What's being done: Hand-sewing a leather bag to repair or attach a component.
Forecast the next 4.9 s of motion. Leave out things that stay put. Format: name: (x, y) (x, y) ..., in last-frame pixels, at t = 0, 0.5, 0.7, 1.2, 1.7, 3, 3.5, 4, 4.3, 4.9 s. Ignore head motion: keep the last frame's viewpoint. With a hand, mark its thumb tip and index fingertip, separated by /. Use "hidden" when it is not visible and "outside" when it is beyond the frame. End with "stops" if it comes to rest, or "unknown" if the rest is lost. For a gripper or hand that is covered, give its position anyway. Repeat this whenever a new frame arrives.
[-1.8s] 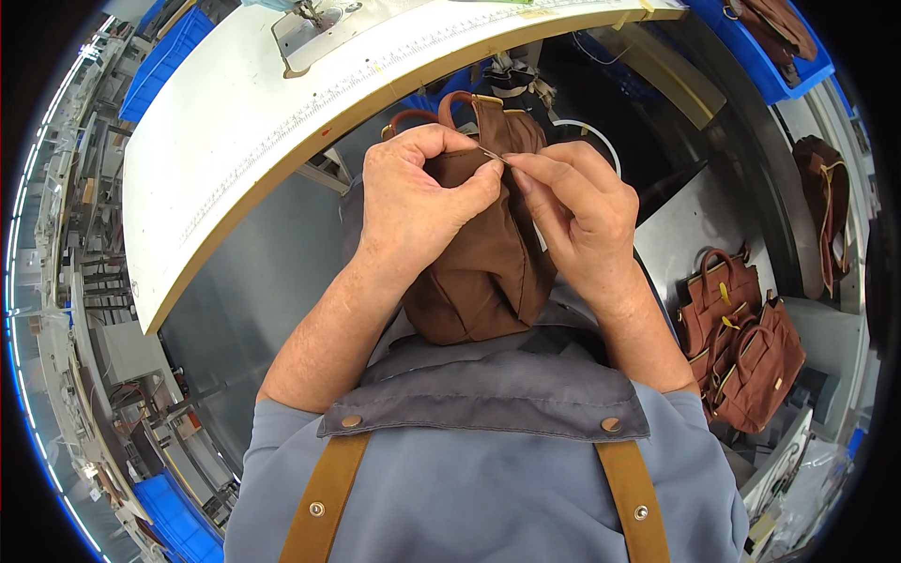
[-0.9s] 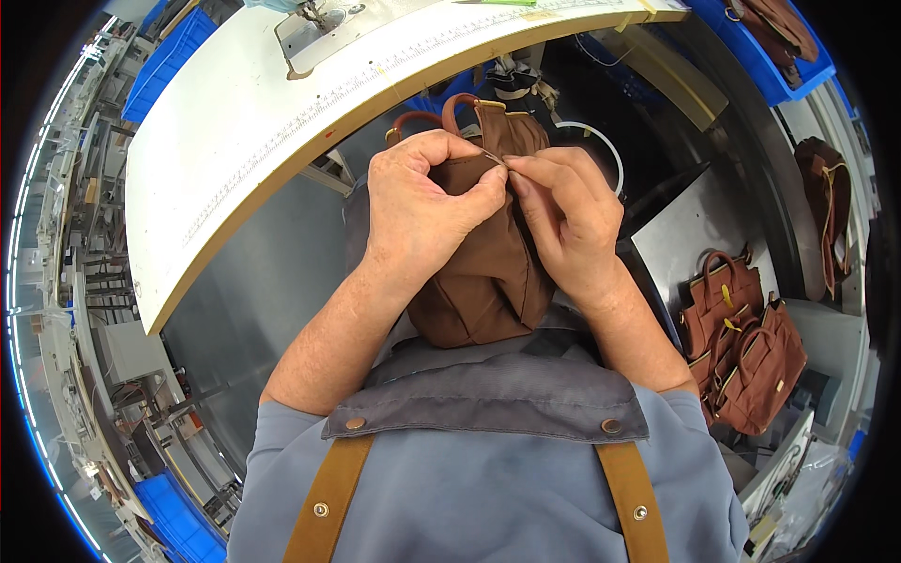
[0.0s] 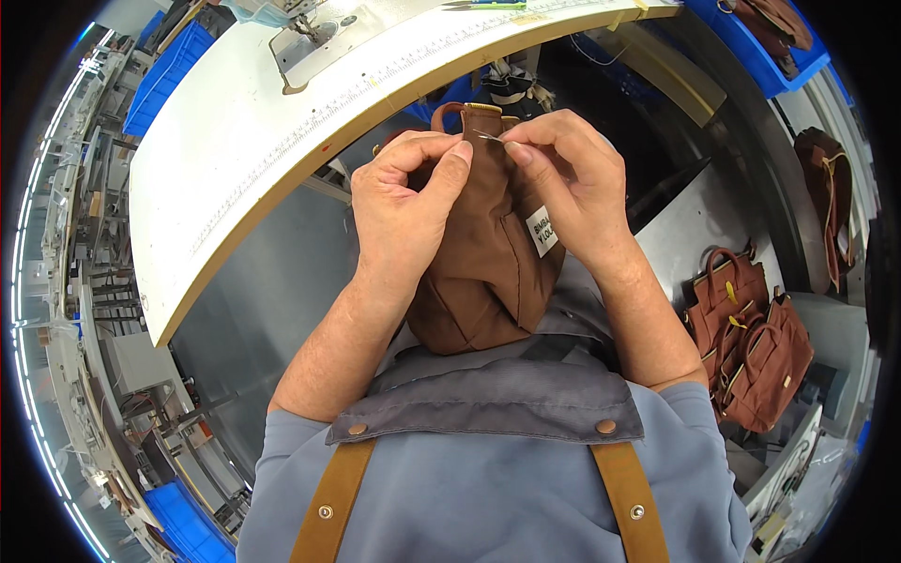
small seam ripper with pink handle: (498, 139) (489, 138) (490, 137) (480, 134) (487, 137) hidden hidden (513, 111) (510, 123) (509, 124)
left hand: (464, 151)/(464, 147) (462, 148)/(470, 146) (465, 147)/(473, 146) (465, 150)/(472, 150) (463, 152)/(471, 148) (448, 119)/(455, 119) (470, 127)/(476, 122) unknown
right hand: (510, 149)/(512, 140) (504, 146)/(505, 137) (505, 145)/(507, 135) (493, 141)/(500, 133) (501, 144)/(508, 136) (496, 119)/(498, 93) (495, 119)/(498, 132) (530, 133)/(523, 108) (527, 141)/(514, 108) (525, 138)/(511, 109)

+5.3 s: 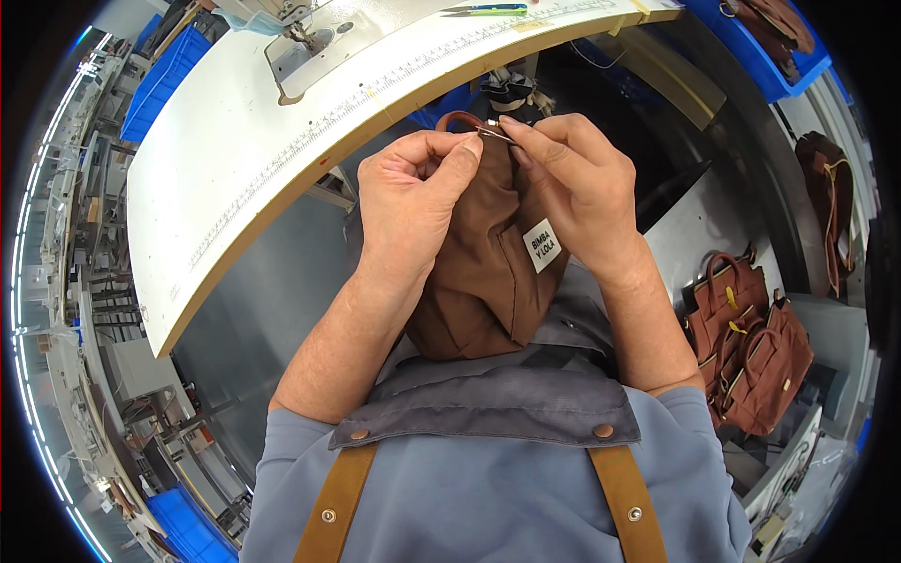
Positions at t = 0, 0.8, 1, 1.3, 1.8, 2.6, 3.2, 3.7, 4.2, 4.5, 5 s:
brown fabric bag with leather handles: (483, 242) (483, 241) (479, 240) (467, 238) (464, 237) (463, 238) (463, 235) (475, 227) (514, 255) (495, 246) (486, 235)
small seam ripper with pink handle: (508, 139) (527, 100) (506, 105) (488, 134) (472, 139) (466, 135) (492, 115) hidden hidden hidden hidden
right hand: (523, 153)/(508, 124) (534, 115)/(522, 97) (519, 119)/(510, 101) (493, 154)/(486, 124) (484, 159)/(479, 131) (479, 153)/(477, 134) (499, 137)/(502, 123) (508, 118)/(500, 122) (530, 130)/(533, 139) (534, 143)/(534, 117) (468, 219)/(515, 163)

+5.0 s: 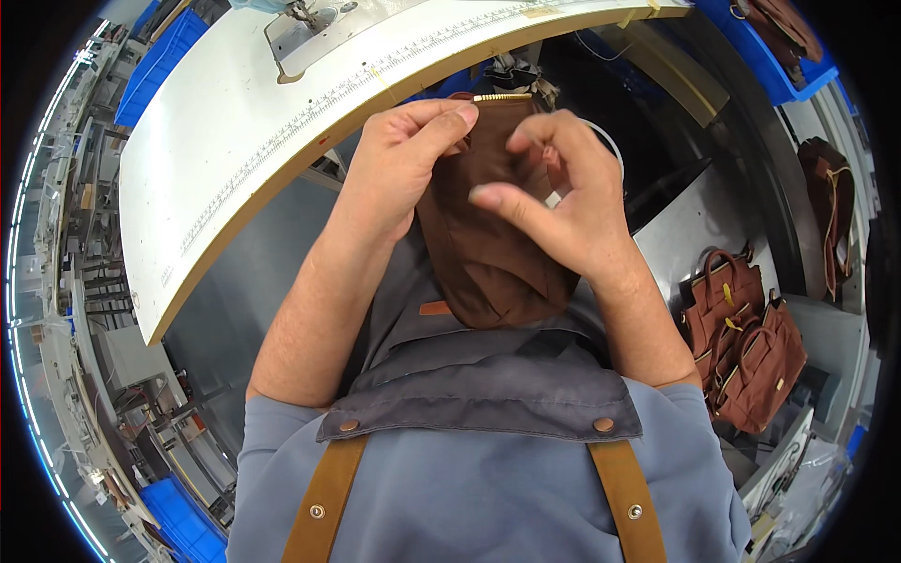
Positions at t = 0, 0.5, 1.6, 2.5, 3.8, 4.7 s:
brown fabric bag with leather handles: (490, 220) (520, 205) (485, 249) (475, 233) (433, 235) (438, 247)
left hand: (466, 110)/(481, 112) (522, 75)/(529, 89) (497, 270)/(498, 232) (475, 258)/(472, 235) (452, 276)/(452, 253) (443, 295)/(440, 281)
right hand: (473, 203)/(523, 147) (573, 183)/(596, 183) (516, 261)/(526, 246) (493, 257)/(502, 229) (483, 267)/(515, 260) (474, 293)/(523, 286)

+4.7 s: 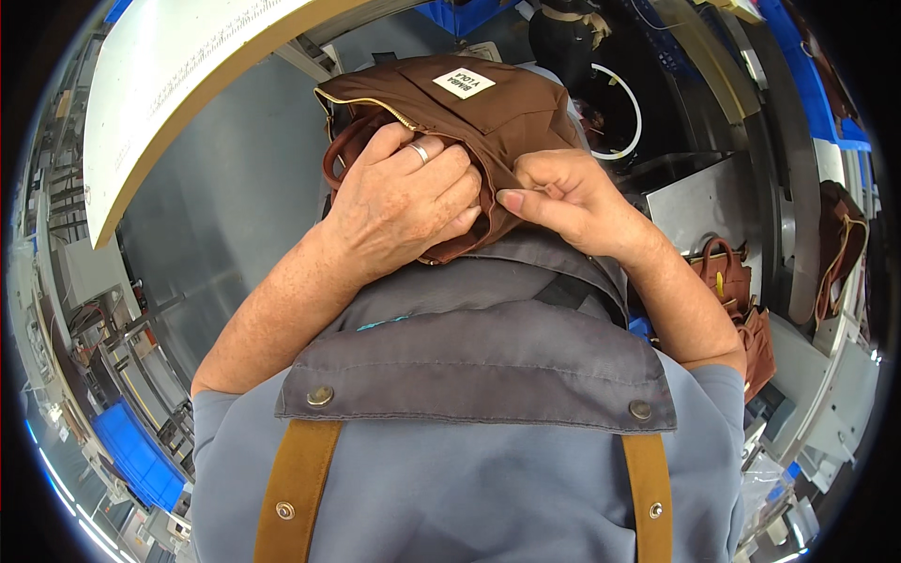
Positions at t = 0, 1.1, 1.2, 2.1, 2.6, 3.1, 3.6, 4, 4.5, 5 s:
brown fabric bag with leather handles: (465, 141) (461, 141) (462, 142) (455, 146) (459, 130) (468, 126) (483, 140) (487, 136) (473, 130) (449, 129)
small seam ripper with pink handle: hidden hidden hidden hidden (521, 219) (511, 244) (514, 250) (511, 233) (532, 209) (494, 187)
left hand: (455, 199)/(458, 182) (491, 203)/(444, 214) (484, 206)/(441, 215) (460, 210)/(428, 203) (466, 169)/(462, 159) (465, 153)/(466, 140) (467, 152)/(479, 148) (483, 140)/(475, 143) (467, 170)/(459, 169) (456, 184)/(434, 171)
right hand: (500, 202)/(556, 207) (497, 203)/(543, 211) (499, 201)/(542, 214) (503, 207)/(533, 212) (475, 212)/(517, 199) (495, 213)/(523, 224) (506, 213)/(530, 228) (512, 202)/(533, 215) (500, 196)/(528, 192) (480, 180)/(479, 126)

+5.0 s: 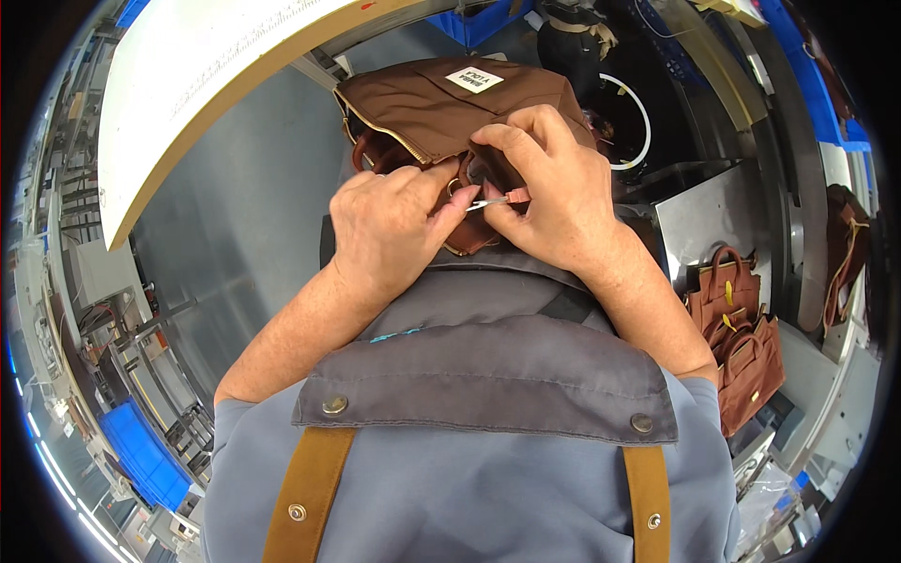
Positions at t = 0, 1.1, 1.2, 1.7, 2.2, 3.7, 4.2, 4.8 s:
brown fabric bag with leather handles: (462, 141) (477, 108) (480, 105) (561, 141) (559, 131) (509, 140) (484, 139) (472, 142)
small seam ripper with pink handle: (505, 198) (560, 121) (563, 131) (710, 104) (679, 118) (631, 132) (608, 139) (578, 148)
left hand: (468, 195)/(447, 183) (500, 159)/(518, 155) (514, 148)/(520, 148) (574, 79)/(580, 75) (573, 95)/(574, 95) (501, 214)/(509, 209) (493, 221)/(479, 224) (513, 211)/(501, 216)
right hand: (492, 191)/(490, 139) (551, 111)/(543, 106) (561, 119)/(554, 116) (626, 121)/(638, 106) (624, 126)/(636, 114) (616, 131)/(621, 126) (568, 146)/(580, 133) (530, 160)/(517, 151)

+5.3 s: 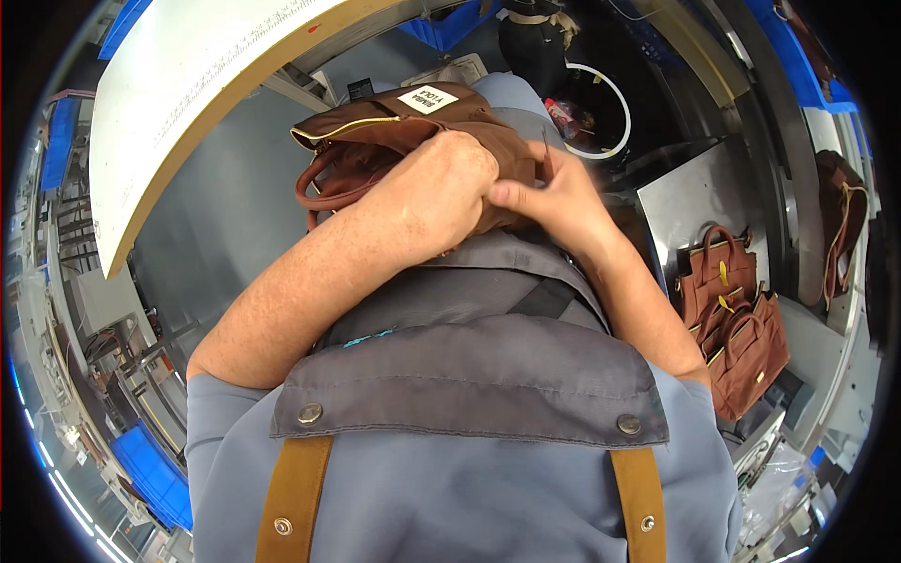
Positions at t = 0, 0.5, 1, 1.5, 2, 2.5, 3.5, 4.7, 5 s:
brown fabric bag with leather handles: (420, 148) (431, 133) (440, 143) (448, 143) (449, 139) (458, 139) (459, 129) (429, 135) (431, 130)
small seam ripper with pink handle: (546, 152) (569, 151) (589, 151) (591, 160) (598, 153) (575, 128) (576, 131) (502, 159) (493, 149)
left hand: (466, 198)/(457, 194) (453, 203)/(471, 180) (501, 258)/(516, 202) (489, 264)/(498, 210) (510, 250)/(520, 175) (519, 253)/(530, 185) (525, 276)/(511, 184) (443, 169)/(423, 160) (452, 158)/(438, 154)
right hand: (492, 183)/(489, 153) (539, 148)/(534, 154) (554, 151)/(548, 157) (559, 145)/(552, 153) (568, 144)/(552, 138) (536, 156)/(559, 163) (545, 151)/(530, 129) (475, 166)/(478, 127) (482, 162)/(490, 143)

